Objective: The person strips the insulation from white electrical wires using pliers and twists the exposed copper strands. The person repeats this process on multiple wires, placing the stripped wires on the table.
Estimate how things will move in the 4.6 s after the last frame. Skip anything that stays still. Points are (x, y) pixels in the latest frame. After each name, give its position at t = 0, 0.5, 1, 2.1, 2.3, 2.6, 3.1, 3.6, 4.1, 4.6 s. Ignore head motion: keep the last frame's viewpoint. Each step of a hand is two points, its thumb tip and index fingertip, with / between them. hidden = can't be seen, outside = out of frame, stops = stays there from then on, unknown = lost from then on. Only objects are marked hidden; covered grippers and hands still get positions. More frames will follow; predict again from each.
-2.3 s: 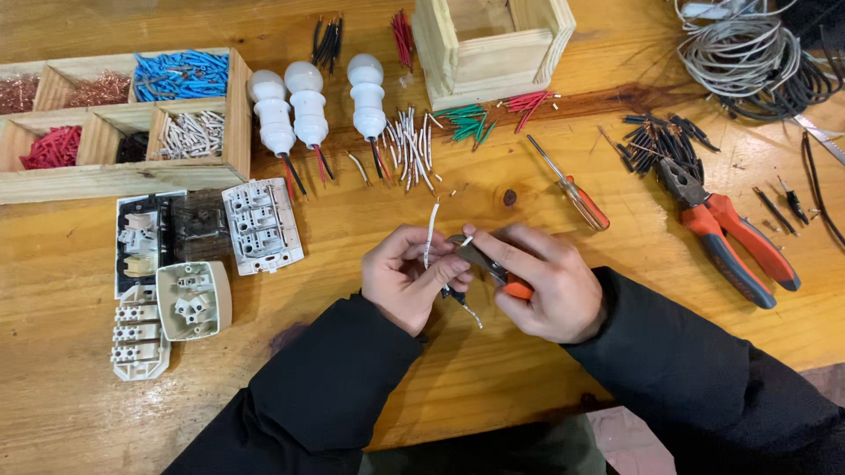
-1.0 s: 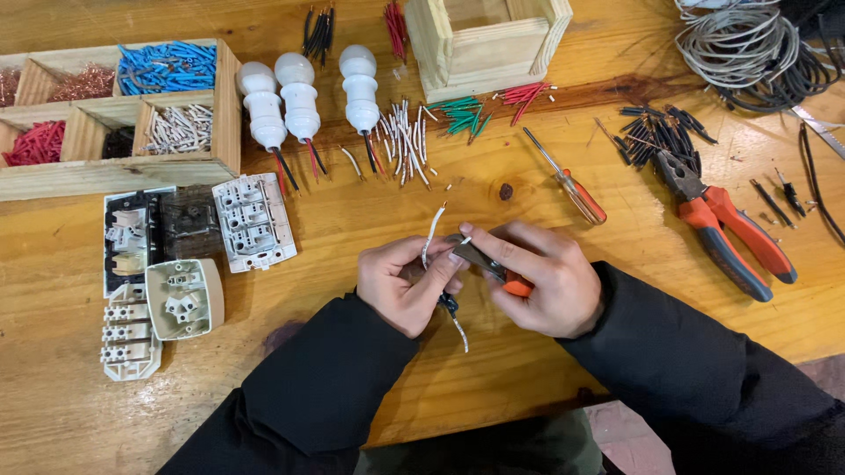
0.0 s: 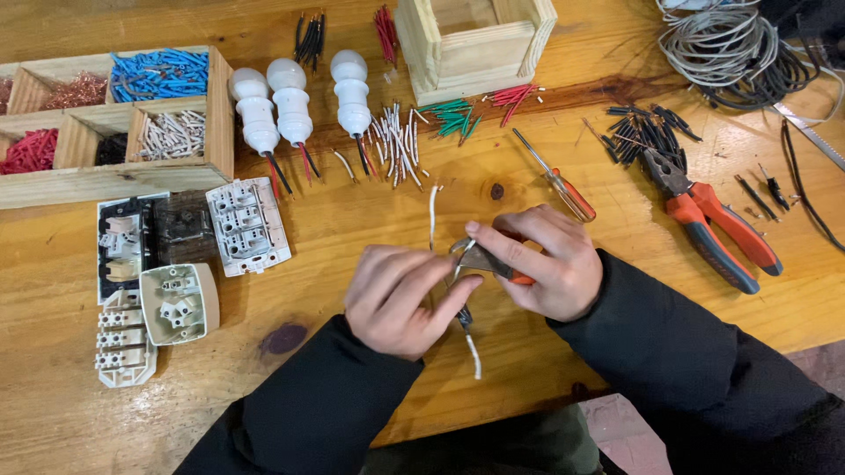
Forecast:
white wire with black taped splice: (458, 301) (461, 271) (475, 315) (456, 321) (439, 239) (431, 247) (443, 243) (417, 242) (441, 251) (467, 277)
orange-handled pruning shears: (512, 268) (512, 271) (520, 279) (523, 269) (523, 235) (518, 243) (514, 249) (514, 258) (510, 281) (515, 286)
left hand: (474, 275)/(457, 261) (463, 270)/(466, 277) (484, 298)/(479, 309) (476, 295)/(468, 275) (470, 294)/(442, 248) (487, 267)/(485, 260) (457, 247)/(462, 253) (400, 227)/(408, 238) (449, 272)/(450, 262) (465, 283)/(478, 298)
right hand: (490, 250)/(468, 232) (503, 255)/(473, 245) (495, 275)/(470, 268) (492, 264)/(474, 246) (506, 222)/(489, 195) (502, 236)/(480, 202) (495, 244)/(470, 209) (495, 250)/(470, 220) (489, 263)/(464, 247) (482, 272)/(465, 262)

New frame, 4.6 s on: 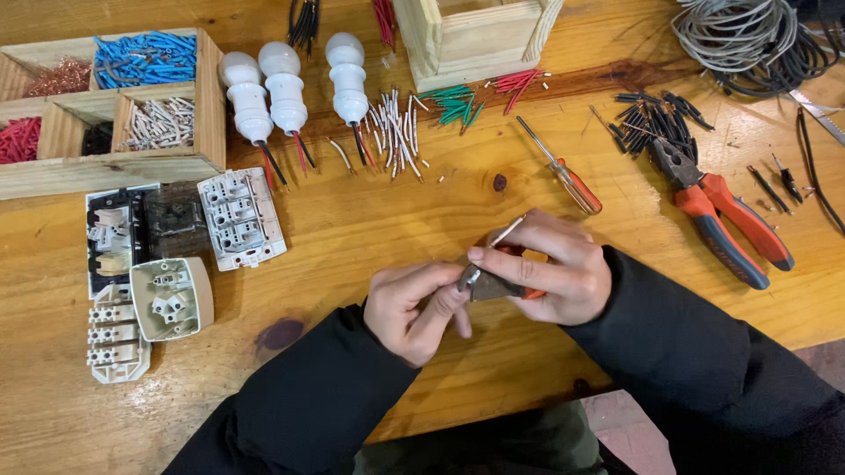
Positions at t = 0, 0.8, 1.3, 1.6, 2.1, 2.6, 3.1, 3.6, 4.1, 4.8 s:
white wire with black taped splice: (469, 274) (441, 251) (446, 318) (457, 319) (428, 257) (428, 246) (440, 316) (450, 244) (464, 305) (451, 301)
orange-handled pruning shears: (519, 284) (513, 268) (519, 278) (521, 275) (512, 273) (507, 269) (516, 268) (512, 263) (521, 271) (539, 222)
left hand: (466, 281)/(479, 296) (450, 265)/(454, 260) (469, 289)/(482, 287) (472, 294)/(480, 284) (453, 260)/(452, 260) (448, 253)/(452, 251) (462, 286)/(475, 292) (457, 258)/(457, 252) (478, 294)/(486, 289) (459, 276)/(476, 275)
right hand: (484, 269)/(466, 259) (488, 250)/(465, 244) (491, 267)/(468, 256) (493, 265)/(470, 252) (489, 251)/(466, 236) (486, 257)/(468, 231) (497, 253)/(470, 246) (494, 243)/(471, 234) (499, 257)/(473, 252) (503, 210)/(497, 181)

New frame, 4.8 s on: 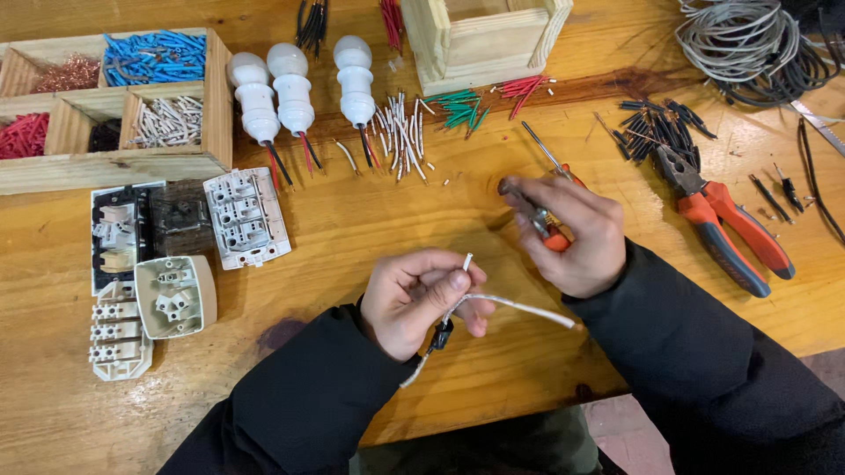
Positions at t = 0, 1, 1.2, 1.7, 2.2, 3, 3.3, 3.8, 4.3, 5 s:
white wire with black taped splice: (457, 303) (469, 291) (470, 283) (469, 284) (468, 283) (466, 288) (468, 287) (469, 288) (471, 287) (464, 279)
orange-handled pruning shears: (545, 227) (521, 274) (521, 276) (521, 279) (517, 279) (515, 283) (516, 282) (517, 283) (523, 280) (529, 269)
left hand: (466, 279)/(482, 278) (471, 285)/(471, 275) (474, 278)/(462, 264) (470, 270)/(459, 266) (468, 271)/(455, 273) (468, 270)/(460, 282) (466, 268)/(456, 271) (468, 272)/(460, 279) (469, 271)/(472, 269) (495, 287)/(471, 249)
right hand: (510, 214)/(505, 185) (487, 267)/(475, 243) (487, 266)/(476, 246) (487, 269)/(473, 253) (485, 266)/(477, 250) (480, 278)/(472, 252) (485, 275)/(475, 250) (482, 282)/(474, 251) (486, 274)/(480, 254) (497, 260)/(488, 238)

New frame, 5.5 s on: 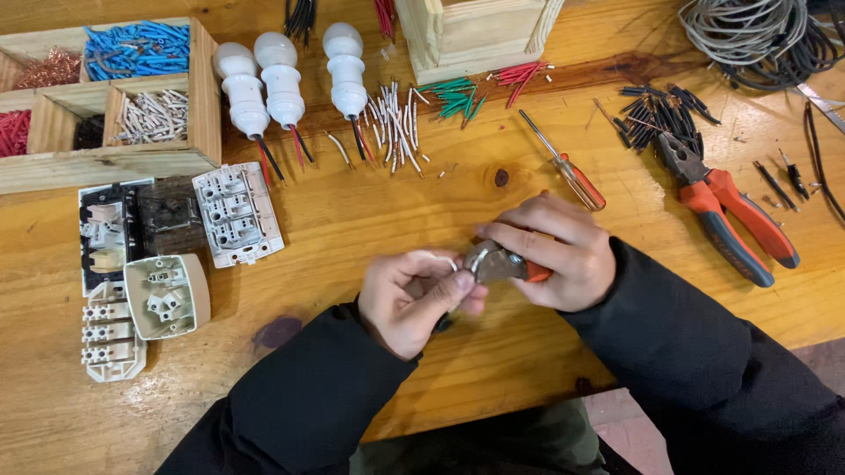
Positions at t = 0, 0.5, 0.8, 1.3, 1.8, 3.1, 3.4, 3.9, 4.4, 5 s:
white wire with black taped splice: (454, 269) (450, 270) (462, 292) (455, 288) (461, 309) (463, 292) (467, 291) (442, 264) (459, 267) (517, 237)
orange-handled pruning shears: (529, 267) (526, 272) (531, 283) (528, 281) (531, 282) (586, 222) (588, 221) (630, 183) (626, 204) (626, 209)
left hand: (468, 276)/(469, 278) (478, 277)/(470, 267) (479, 298)/(483, 299) (485, 295)/(484, 297) (478, 296)/(489, 302) (473, 262)/(479, 265) (480, 264)/(482, 269) (465, 259)/(466, 249) (477, 269)/(477, 258) (542, 238)/(541, 230)
right hand: (491, 249)/(478, 237) (490, 259)/(478, 245) (489, 276)/(476, 263) (489, 270)/(479, 258) (488, 279)/(480, 265) (567, 203)/(555, 199) (563, 205)/(555, 197) (613, 200)/(656, 139) (614, 223)/(648, 186) (689, 221)/(739, 191)

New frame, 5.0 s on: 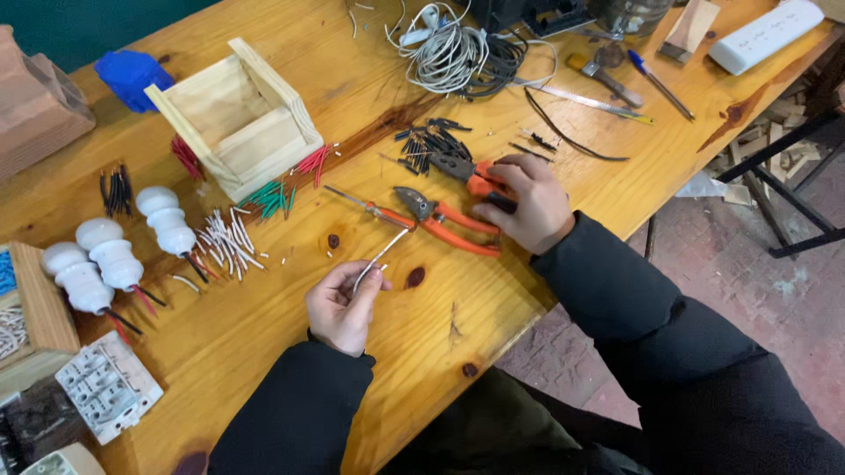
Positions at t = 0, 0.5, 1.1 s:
white wire with black taped splice: (360, 280) (359, 288) (318, 334)
orange and grey combination pliers: (488, 182) (494, 171) (449, 263)
left hand: (378, 271)/(378, 265) (382, 277)/(381, 270) (354, 310)/(352, 302)
right hand: (477, 206)/(491, 172) (483, 186)/(495, 157) (433, 260)/(392, 245)

